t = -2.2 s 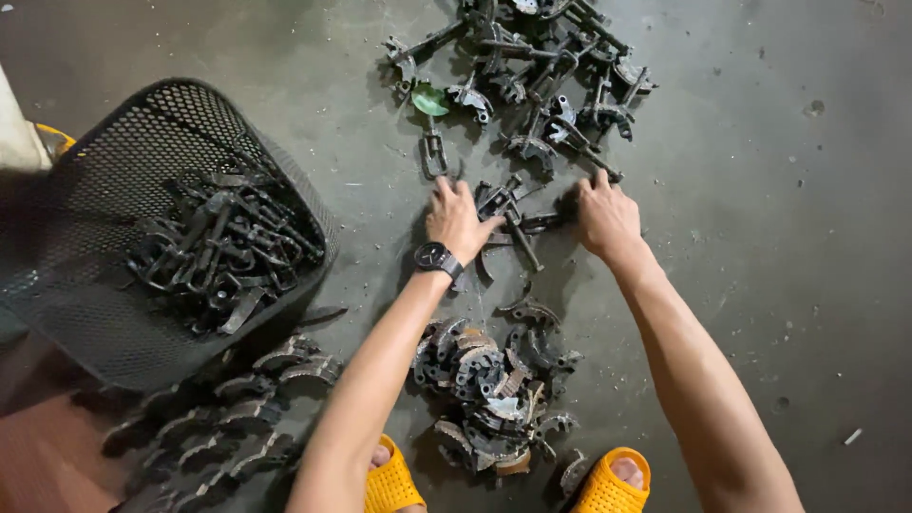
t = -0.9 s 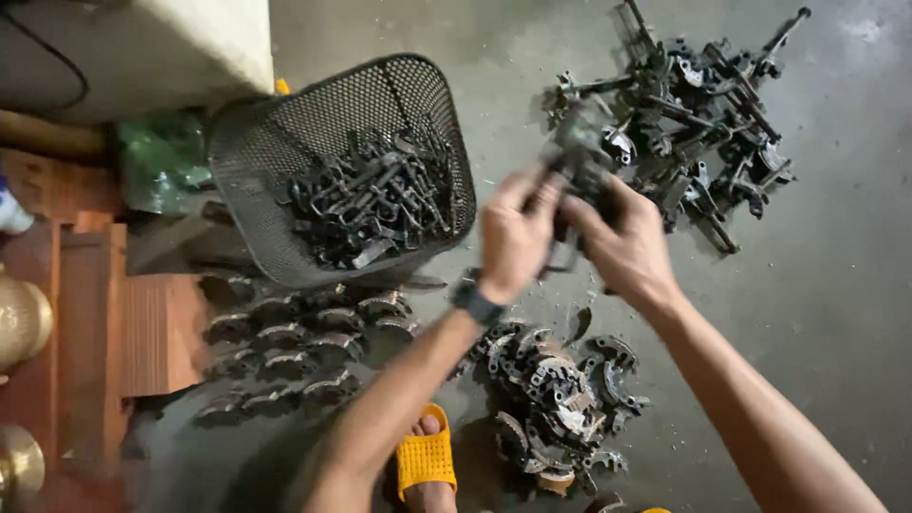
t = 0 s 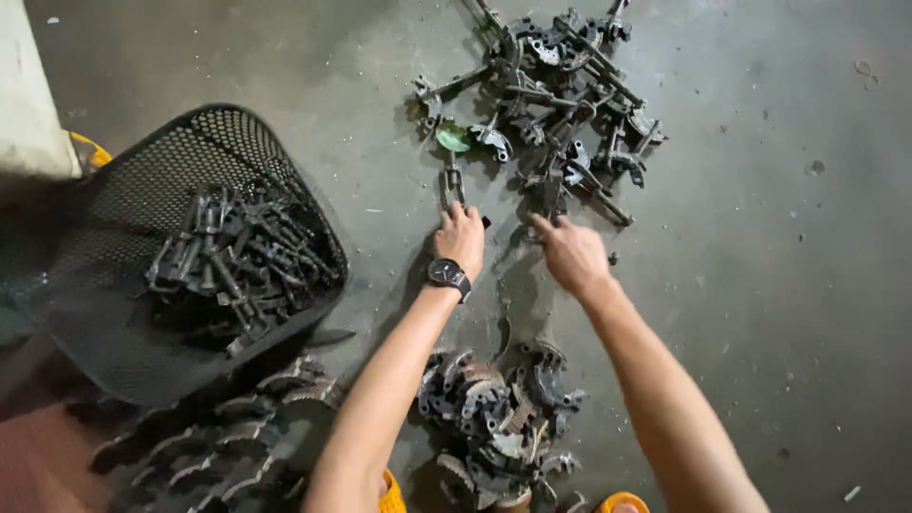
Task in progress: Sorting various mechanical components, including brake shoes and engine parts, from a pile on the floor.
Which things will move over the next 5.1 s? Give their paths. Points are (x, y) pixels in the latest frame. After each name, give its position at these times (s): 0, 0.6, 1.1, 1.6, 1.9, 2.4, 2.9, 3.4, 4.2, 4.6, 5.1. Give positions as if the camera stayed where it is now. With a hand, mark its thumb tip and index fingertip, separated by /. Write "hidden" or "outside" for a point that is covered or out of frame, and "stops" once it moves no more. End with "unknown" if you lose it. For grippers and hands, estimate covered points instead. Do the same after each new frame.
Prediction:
metal screw clamp with loop end: (549, 231) (558, 226) (593, 215) (391, 159) (395, 181) (609, 175) (598, 169) (331, 183) (512, 271) (549, 243) (541, 258)
dark metal screw clamp: (452, 182) (473, 173) (482, 193) (164, 220) hidden hidden hidden hidden hidden hidden hidden
dark metal screw clamp: hidden hidden hidden (472, 286) (472, 286) (492, 235) (449, 300) (202, 237) hidden hidden hidden
dark metal screw clamp: hidden hidden hidden hidden hidden hidden (568, 165) (267, 204) hidden hidden hidden
dark metal screw clamp: hidden hidden hidden hidden hidden hidden (552, 187) (552, 187) (509, 239) (485, 243) (503, 265)
curved brake shoe: hidden hidden hidden hidden hidden hidden (547, 215) (547, 215) (488, 271) (444, 268) (470, 272)
left hand: (471, 222)/(468, 218) (478, 193)/(463, 172) (479, 213)/(474, 222) (201, 198)/(208, 177) (226, 243)/(188, 211) (503, 269)/(485, 256) (437, 323)/(441, 316) (189, 282)/(115, 271) (463, 241)/(488, 245) (436, 246)/(444, 263) (487, 270)/(464, 245)
right hand: (547, 239)/(539, 215) (540, 226)/(547, 224) (572, 212)/(572, 226) (325, 166)/(325, 166) (363, 213)/(377, 195) (584, 169)/(586, 134) (583, 187)/(602, 186) (316, 206)/(311, 145) (493, 295)/(508, 274) (545, 259)/(540, 268) (537, 271)/(541, 270)

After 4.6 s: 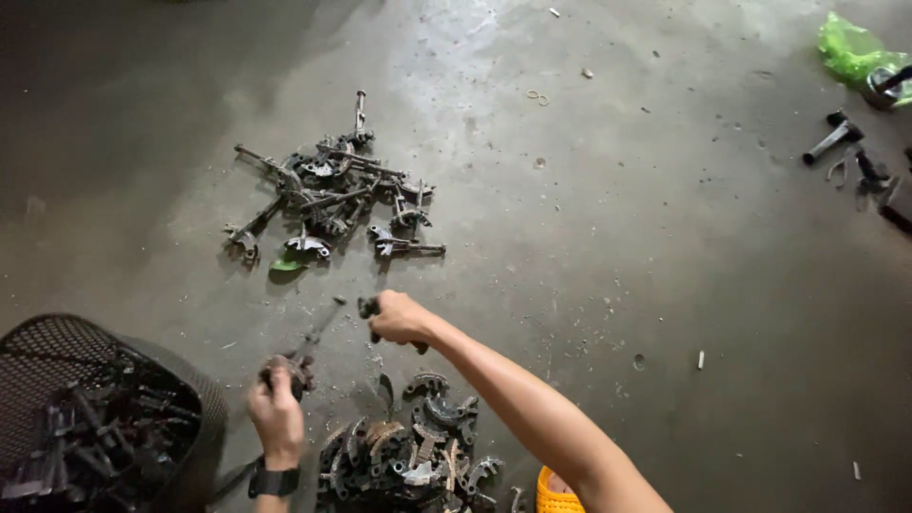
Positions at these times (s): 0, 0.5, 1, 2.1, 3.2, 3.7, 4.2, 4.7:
metal screw clamp with loop end: (373, 309) (378, 324) (406, 300) (384, 321) (399, 302) (358, 301) (373, 292) (364, 313)
dark metal screw clamp: (314, 336) (331, 344) (330, 347) (339, 346) (342, 286) (336, 296) (354, 310) (360, 304)
curved brake shoe: (288, 375) (288, 363) (291, 368) (302, 368) (323, 332) hidden hidden hidden
left hand: (276, 361)/(297, 372) (308, 355)/(286, 346) (302, 351)/(309, 367) (305, 345)/(315, 360) (336, 315)/(345, 335) (332, 312)/(337, 329) (341, 319)/(331, 341) (340, 327)/(333, 336)
right hand: (377, 323)/(379, 332) (379, 335)/(385, 333) (388, 307)/(387, 278) (377, 332)/(358, 313) (401, 312)/(405, 322) (365, 311)/(377, 307) (376, 300)/(396, 310) (365, 320)/(380, 327)

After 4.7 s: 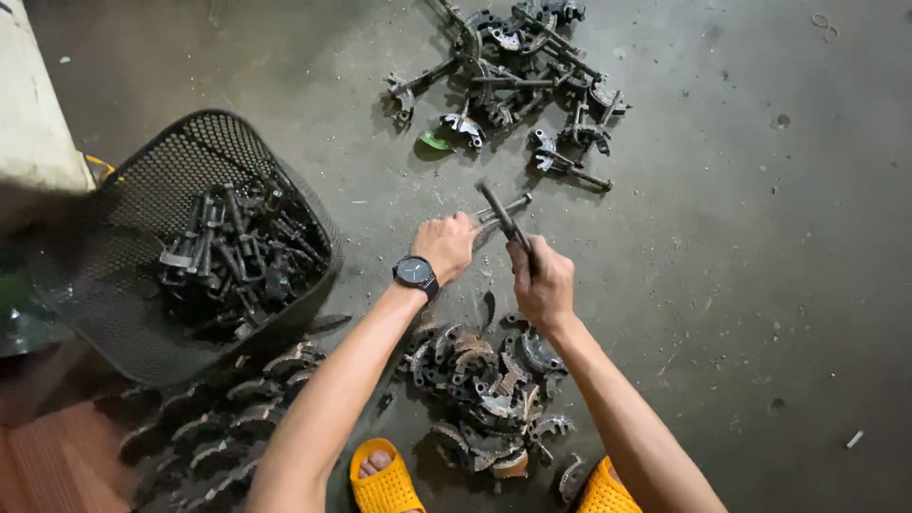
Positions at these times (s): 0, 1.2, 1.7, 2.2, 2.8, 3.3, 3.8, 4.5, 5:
metal screw clamp with loop end: (513, 232) (639, 181) (585, 181) (579, 238) (500, 282) (414, 185) (517, 245) (513, 243) (501, 275)
dark metal screw clamp: (496, 214) (495, 183) stops
curved brake shoe: hidden (449, 255) (462, 310) hidden hidden hidden hidden hidden hidden
dark metal screw clamp: (580, 172) (580, 172) (560, 177) (456, 235) (386, 287) (417, 289) (455, 271) (449, 257) (462, 284)
curved brake shoe: (546, 151) (546, 151) (543, 161) (423, 282) (372, 331) (390, 319) (413, 298) (403, 270) (427, 275)
thin curved metal strip: hidden (560, 286) (560, 286) (560, 286) (487, 282) (225, 269) hidden hidden hidden
left hand: (470, 229)/(459, 234) (458, 254)/(457, 250) (471, 305)/(467, 297) (418, 253)/(436, 258) (371, 307)/(385, 319) (409, 292)/(418, 294) (438, 284)/(430, 277) (413, 246)/(422, 251) (454, 260)/(437, 262)
right hand: (512, 241)/(521, 253) (630, 174)/(634, 161) (576, 194)/(577, 190) (566, 249)/(587, 252) (497, 292)/(509, 283) (401, 203)/(394, 169) (506, 258)/(506, 268) (505, 250)/(510, 238) (491, 284)/(485, 256)

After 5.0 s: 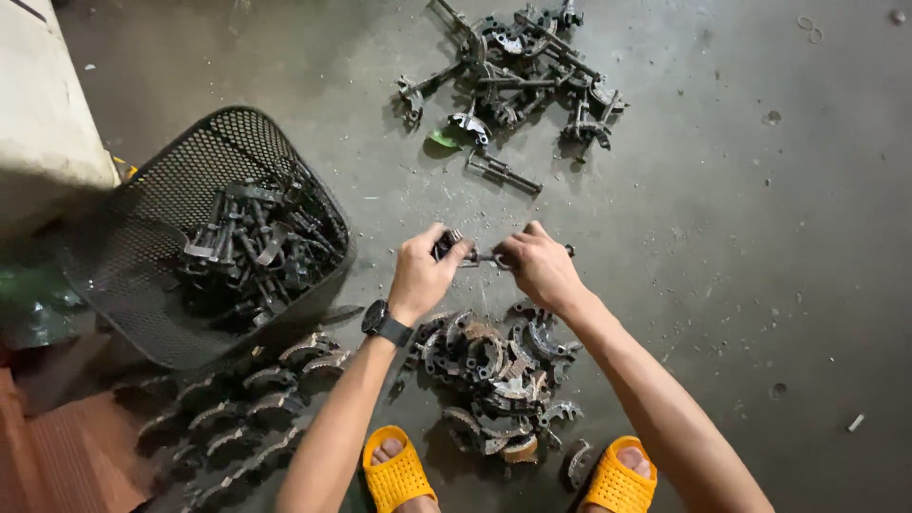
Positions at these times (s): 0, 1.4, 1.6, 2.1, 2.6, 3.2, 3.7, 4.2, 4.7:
metal screw clamp with loop end: (513, 258) (541, 256) (552, 233) (487, 162) (545, 205) (538, 181) (632, 177) (600, 198) (524, 258)
dark metal screw clamp: (503, 174) (503, 174) (503, 174) (503, 174) (503, 174) (301, 194) (208, 229) hidden hidden
dark metal screw clamp: (480, 258) (515, 216) (523, 201) hidden hidden hidden hidden hidden hidden
curved brake shoe: (449, 247) (478, 267) (460, 274) (462, 294) (483, 297) hidden hidden hidden hidden
dark metal screw clamp: hidden hidden hidden hidden hidden hidden (588, 110) (583, 141) (411, 217)
curved brake shoe: hidden hidden hidden hidden hidden hidden (590, 136) (571, 175) (410, 262)
left hand: (470, 239)/(453, 243) (482, 249)/(486, 258) (469, 267)/(469, 268) (475, 297)/(471, 289) (501, 299)/(487, 293) (340, 189)/(355, 204) (328, 211)/(264, 159) (500, 285)/(496, 272) (398, 246)/(420, 249)
right hand: (503, 267)/(497, 241) (517, 261)/(524, 259) (522, 243)/(532, 241) (470, 171)/(477, 162) (546, 212)/(543, 182) (513, 183)/(513, 189) (617, 169)/(629, 179) (582, 190)/(588, 203) (506, 269)/(499, 256)

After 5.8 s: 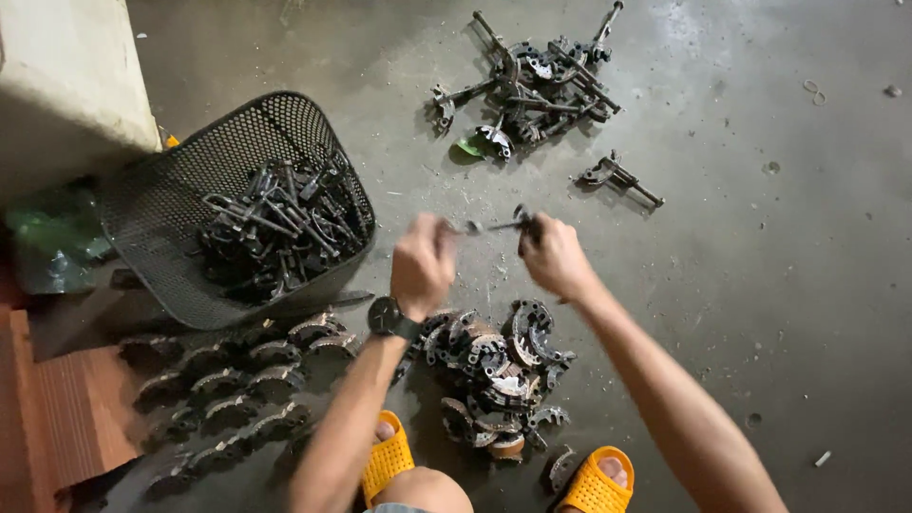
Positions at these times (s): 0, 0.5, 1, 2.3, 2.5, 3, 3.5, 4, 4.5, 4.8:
metal screw clamp with loop end: (532, 228) (529, 261) (578, 245) (559, 216) (594, 232) (580, 234) (562, 238) (646, 191) (592, 230) (605, 218)
dark metal screw clamp: (484, 227) (496, 258) (504, 242) (570, 216) (570, 216) (554, 227) (538, 242) (309, 177) hidden hidden
curved brake shoe: (439, 239) (466, 251) (467, 246) (514, 213) (504, 214) (480, 327) hidden hidden hidden hidden
brake shoe with attached screw clamp: (617, 177) (617, 177) (617, 177) (617, 177) (617, 177) (617, 177) (617, 177) (617, 177) (539, 201) (493, 206)
left hand: (445, 228)/(441, 232) (485, 238)/(472, 253) (490, 255)/(477, 255) (511, 221)/(516, 232) (507, 226)/(505, 237) (477, 337)/(474, 306) (537, 254)/(519, 242) (333, 187)/(332, 174) (456, 205)/(443, 204) (456, 228)/(475, 215)
right hand: (524, 237)/(523, 244) (514, 265)/(515, 245) (560, 224)/(555, 233) (558, 232)/(569, 250) (598, 233)/(596, 232) (560, 235)/(555, 213) (558, 250)/(565, 241) (642, 198)/(647, 169) (576, 230)/(580, 243) (580, 212)/(581, 203)

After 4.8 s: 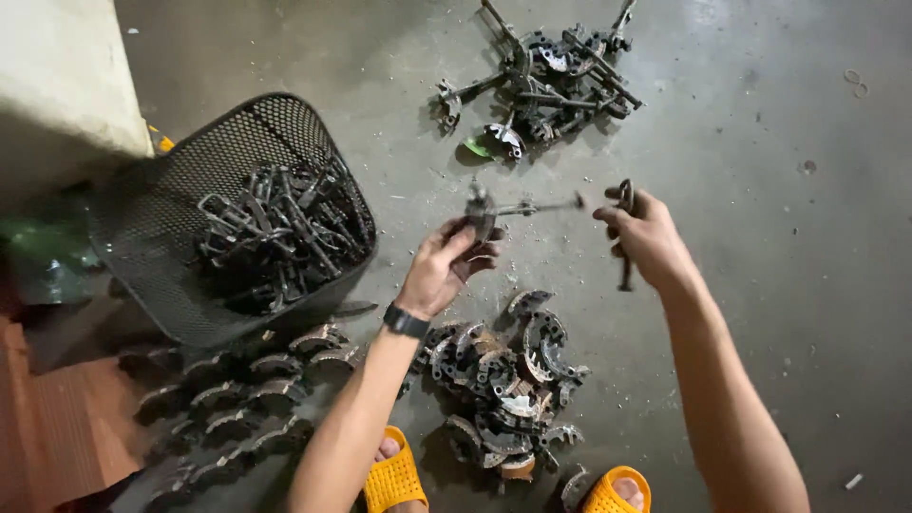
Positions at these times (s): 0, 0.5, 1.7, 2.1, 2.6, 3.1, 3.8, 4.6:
metal screw clamp with loop end: (626, 221) (579, 230) (560, 229) (574, 249) (561, 255) (574, 257) (586, 241) (582, 261)
brake shoe with attached screw clamp: (506, 211) (492, 234) (499, 248) (518, 261) (512, 251) (526, 274) (519, 244) (536, 270)
left hand: (466, 233)/(486, 218) (476, 231)/(481, 244) (467, 226)/(478, 264) (506, 272)/(492, 260) (497, 243)/(489, 251) (528, 297)/(509, 277) (499, 225)/(498, 246) (530, 297)/(523, 266)
right hand: (598, 214)/(599, 204) (567, 229)/(564, 238) (559, 231)/(562, 228) (565, 252)/(562, 263) (553, 264)/(550, 271) (566, 264)/(568, 278) (576, 239)/(571, 240) (573, 266)/(573, 278)

